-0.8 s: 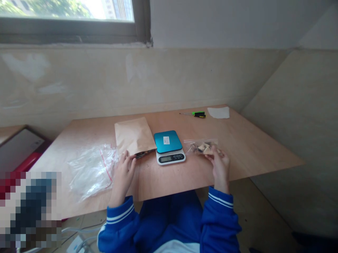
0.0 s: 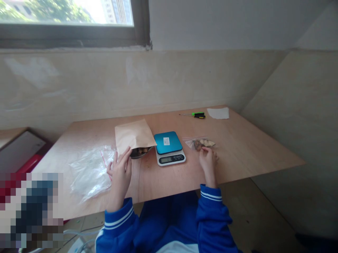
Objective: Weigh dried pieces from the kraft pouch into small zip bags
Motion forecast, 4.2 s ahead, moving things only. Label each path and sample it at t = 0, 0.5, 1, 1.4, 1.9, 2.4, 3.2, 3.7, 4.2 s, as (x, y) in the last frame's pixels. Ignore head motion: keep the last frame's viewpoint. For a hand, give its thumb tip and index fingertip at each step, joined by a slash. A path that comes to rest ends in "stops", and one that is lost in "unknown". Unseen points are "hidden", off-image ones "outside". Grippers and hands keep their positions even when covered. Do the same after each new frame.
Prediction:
small filled zip bag: (201, 144) (198, 137) stops
bunch of tan dried pieces: hidden hidden hidden (144, 152) (162, 157) (149, 179) (164, 140) stops
dark dried piece: hidden hidden hidden hidden (147, 192) (153, 184) (165, 145) hidden hidden
left hand: (130, 159)/(133, 151) (128, 157)/(135, 147) (129, 161)/(138, 150) (128, 161)/(136, 151) (128, 160)/(135, 150) (129, 160)/(135, 151) (126, 160)/(133, 152) (133, 160)/(141, 153) (132, 162)/(140, 156)
right hand: (202, 150)/(201, 148) (175, 149)/(168, 146) (146, 156)/(145, 152) (147, 155)/(144, 154) (167, 145)/(168, 143) (147, 184)/(143, 177) (162, 142)/(162, 137) (146, 157)/(140, 151) (140, 154)/(137, 154)

